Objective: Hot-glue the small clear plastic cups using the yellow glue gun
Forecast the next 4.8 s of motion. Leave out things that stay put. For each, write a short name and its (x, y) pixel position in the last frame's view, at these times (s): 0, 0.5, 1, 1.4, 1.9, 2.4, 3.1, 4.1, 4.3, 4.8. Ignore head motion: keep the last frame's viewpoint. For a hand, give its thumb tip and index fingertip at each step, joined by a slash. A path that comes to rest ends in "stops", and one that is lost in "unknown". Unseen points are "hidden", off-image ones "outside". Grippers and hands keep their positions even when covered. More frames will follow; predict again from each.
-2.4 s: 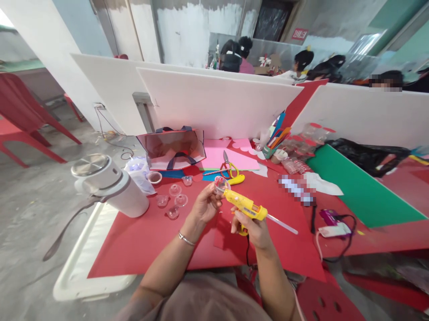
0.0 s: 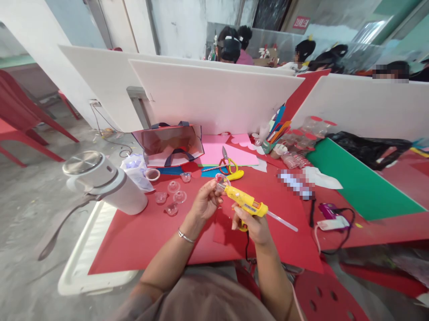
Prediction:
yellow hot glue gun: (246, 202) (243, 201) (243, 202) (244, 202) (242, 203) (243, 206) (245, 207) (255, 210) (249, 214) (264, 215)
clear plastic cup: (222, 182) (219, 179) (219, 180) (219, 181) (217, 181) (217, 182) (219, 184) (227, 189) (226, 194) (224, 213)
left hand: (217, 182)/(216, 184) (220, 184)/(214, 175) (220, 186)/(212, 177) (222, 188)/(213, 176) (222, 187)/(212, 176) (221, 188)/(212, 179) (223, 190)/(215, 181) (221, 186)/(224, 184) (221, 189)/(224, 188) (220, 207)/(220, 202)
right hand: (236, 206)/(231, 210) (234, 206)/(230, 208) (232, 206)/(227, 209) (233, 207)/(227, 207) (231, 208)/(224, 210) (231, 210)/(224, 213) (233, 210)/(227, 213) (249, 217)/(248, 216) (243, 220)/(242, 220) (242, 220)/(245, 215)

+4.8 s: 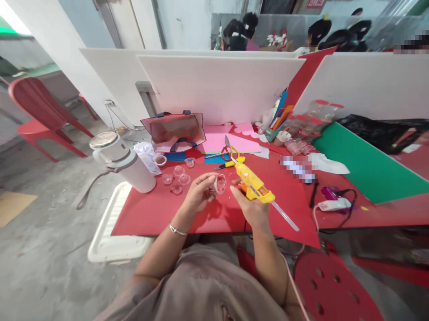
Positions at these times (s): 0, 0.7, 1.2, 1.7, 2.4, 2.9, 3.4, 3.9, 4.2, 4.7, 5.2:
yellow hot glue gun: (253, 183) (241, 191) (226, 186) (219, 186) (221, 187) (223, 187) (220, 189) (220, 190) (222, 188) stops
clear plastic cup: (219, 184) (204, 178) (200, 173) (197, 176) (199, 178) (199, 180) (198, 179) (198, 178) (199, 179) (200, 180) (202, 178)
left hand: (215, 177)/(217, 176) (200, 180)/(199, 174) (195, 178)/(197, 169) (194, 182)/(194, 174) (197, 182)/(196, 176) (196, 182)/(197, 177) (196, 179)/(196, 175) (196, 179)/(196, 175) (196, 179)/(197, 176) (196, 180)/(199, 177) (199, 184)/(201, 174)
right hand: (233, 187)/(237, 185) (239, 197)/(231, 203) (223, 189)/(221, 199) (217, 187)/(215, 201) (218, 189)/(217, 204) stops

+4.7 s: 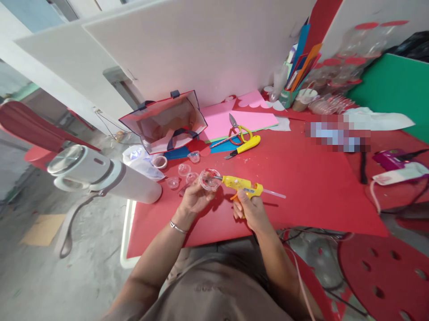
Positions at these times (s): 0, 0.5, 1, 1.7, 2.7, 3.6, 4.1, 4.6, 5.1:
right hand: (239, 189)/(241, 209) (240, 190)/(241, 209) (239, 192)/(241, 213) (240, 190)/(242, 209) (238, 191)/(241, 212) (237, 192)/(239, 213) (234, 194)/(237, 216) stops

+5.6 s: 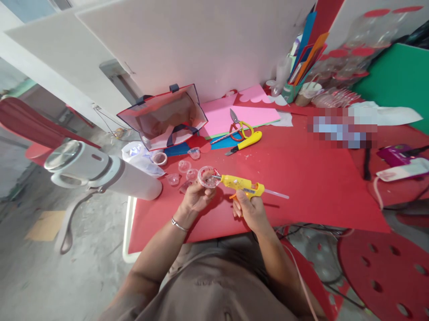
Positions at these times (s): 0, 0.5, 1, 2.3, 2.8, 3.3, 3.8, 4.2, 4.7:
yellow hot glue gun: (242, 185) (242, 187) (242, 187) (245, 185) (247, 183) (243, 181) (232, 174) (228, 171) (227, 167)
clear plastic cup: (208, 177) (208, 179) (209, 179) (209, 181) (211, 180) (209, 180) (199, 178) (196, 173) (195, 170)
left hand: (206, 179)/(210, 174) (204, 179)/(209, 176) (205, 179)/(210, 176) (204, 178)/(212, 177) (205, 177)/(214, 175) (204, 177)/(210, 175) (194, 176)/(195, 178) (190, 171)/(196, 173) (188, 175)/(193, 170)
right hand: (237, 189)/(240, 209) (238, 192)/(241, 211) (239, 191)/(242, 213) (241, 190)/(244, 210) (242, 188)/(245, 209) (239, 186)/(242, 205) (227, 180)/(232, 194) (223, 178)/(227, 193) (221, 174)/(229, 191)

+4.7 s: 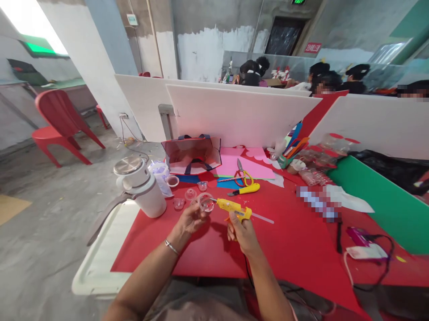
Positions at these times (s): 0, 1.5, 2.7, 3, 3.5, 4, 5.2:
yellow hot glue gun: (234, 209) (251, 212) (249, 209) (250, 208) (248, 208) (246, 213) (245, 218)
clear plastic cup: (206, 202) (222, 204) (216, 199) (219, 197) (221, 195) (221, 195) (226, 197)
left hand: (200, 205)/(204, 202) (220, 203)/(220, 202) (212, 199)/(215, 198) (214, 201)/(216, 194) (223, 202)/(222, 193) (225, 199)/(221, 190) (230, 205)/(223, 193)
right hand: (230, 213)/(231, 230) (248, 214)/(247, 232) (244, 213)/(245, 232) (245, 211)/(246, 232) (242, 212)/(244, 231) (240, 216)/(244, 224) (238, 220)/(245, 228)

